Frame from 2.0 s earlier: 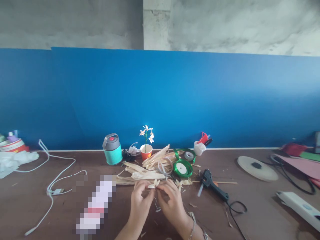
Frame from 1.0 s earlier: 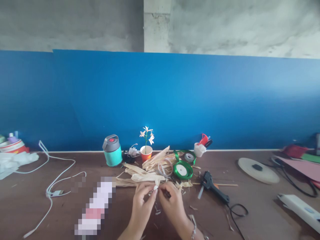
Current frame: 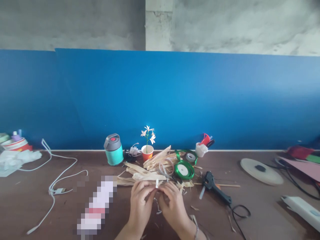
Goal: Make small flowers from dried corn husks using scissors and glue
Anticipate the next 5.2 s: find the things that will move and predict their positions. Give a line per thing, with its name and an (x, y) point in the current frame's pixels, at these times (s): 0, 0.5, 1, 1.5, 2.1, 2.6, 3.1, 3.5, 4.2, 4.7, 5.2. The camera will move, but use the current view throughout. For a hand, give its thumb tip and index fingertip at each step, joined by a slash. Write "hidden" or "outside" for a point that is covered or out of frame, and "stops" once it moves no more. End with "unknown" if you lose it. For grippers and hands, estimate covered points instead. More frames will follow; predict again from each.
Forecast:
small corn husk flower: (157, 184) (152, 182) (155, 183) (158, 185) (152, 179) (150, 178) (151, 179) (152, 181) stops
black hot glue gun: (214, 187) (214, 187) (214, 187) (214, 187) (214, 187) (213, 187) (196, 179) (167, 195) stops
left hand: (155, 189)/(158, 189) (152, 184)/(153, 187) (154, 187)/(156, 188) (157, 188)/(158, 189) (153, 185)/(153, 185) (153, 183)/(153, 185) (152, 182)/(152, 185) (152, 184)/(153, 188) stops
right hand: (163, 193)/(155, 192) (162, 192)/(156, 191) (159, 189)/(158, 187) (159, 189)/(159, 189) (185, 178)/(181, 177) (225, 197)/(217, 184) (188, 178)/(189, 178) (166, 195)/(167, 199) (168, 198)/(166, 199) (169, 198)/(167, 200) (167, 196)/(165, 199)

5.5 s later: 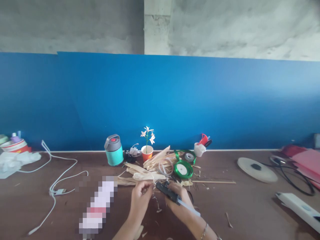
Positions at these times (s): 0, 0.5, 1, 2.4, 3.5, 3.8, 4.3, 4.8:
small corn husk flower: (154, 181) (154, 180) (155, 183) (147, 176) (147, 179) stops
black hot glue gun: (168, 192) (168, 192) (169, 193) (208, 188) stops
left hand: (153, 184)/(154, 188) (153, 184)/(154, 188) (153, 187)/(154, 192) (147, 180)/(146, 182) (146, 181)/(147, 183) (147, 181)/(149, 183) stops

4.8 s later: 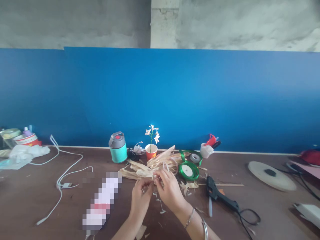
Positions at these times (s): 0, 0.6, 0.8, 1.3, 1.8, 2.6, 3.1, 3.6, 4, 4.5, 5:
left hand: (152, 182)/(154, 184) (148, 179)/(149, 181) (148, 180)/(149, 182) (147, 181)/(150, 182) (150, 183)/(153, 183) (150, 183)/(151, 181) (150, 183)/(152, 183) (149, 180)/(149, 180) (156, 185)/(157, 185) stops
right hand: (158, 178)/(153, 176) (161, 180)/(158, 169) (153, 180)/(154, 178) (156, 179)/(155, 183) (155, 180)/(157, 188) (156, 181)/(157, 185) (156, 182)/(156, 186) (181, 172)/(184, 179) (160, 187)/(160, 186) (157, 185)/(160, 185) (158, 186)/(161, 184)

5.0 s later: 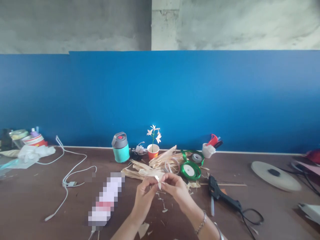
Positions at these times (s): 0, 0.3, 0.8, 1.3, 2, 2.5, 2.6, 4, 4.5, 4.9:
small corn husk flower: (158, 182) (159, 182) (159, 183) (159, 183) (159, 183) (159, 182) (159, 182) (162, 193) (160, 184) (159, 183)
left hand: (159, 183)/(159, 186) (160, 184)/(160, 187) (160, 184)/(160, 187) (160, 184)/(160, 186) (160, 184)/(159, 188) (159, 184)/(159, 188) (159, 184)/(160, 188) (164, 195)/(161, 196) (162, 189)/(159, 194) (160, 188)/(159, 193)
right hand: (160, 184)/(163, 183) (160, 184)/(163, 183) (159, 185)/(162, 184) (159, 185)/(163, 184) (160, 185)/(163, 184) (160, 185)/(163, 182) (160, 186)/(162, 183) (165, 199)/(164, 194) (161, 191)/(162, 187) (162, 188)/(162, 188)

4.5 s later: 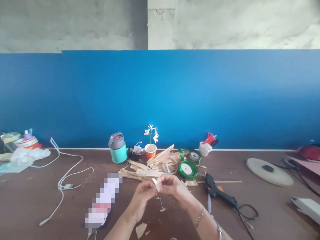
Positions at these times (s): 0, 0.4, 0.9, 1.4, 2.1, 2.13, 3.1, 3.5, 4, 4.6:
small corn husk flower: (157, 184) (156, 182) (155, 181) (154, 179) (154, 178) (154, 178) (153, 179) (154, 180) (153, 180) (151, 180)
left hand: (159, 188)/(157, 194) (158, 188)/(156, 193) (156, 184)/(155, 190) (153, 182)/(154, 186) (154, 181)/(155, 181) (154, 181)/(155, 181) (154, 180)/(152, 184) (154, 181)/(154, 186) (154, 183)/(154, 185) (153, 181)/(152, 182)
right hand: (158, 191)/(159, 186) (159, 188)/(159, 187) (157, 183)/(159, 184) (155, 183)/(156, 186) (156, 182)/(158, 186) (156, 182)/(158, 187) (156, 183)/(157, 186) (158, 182)/(159, 188) (159, 184)/(157, 190) (159, 186)/(153, 184)

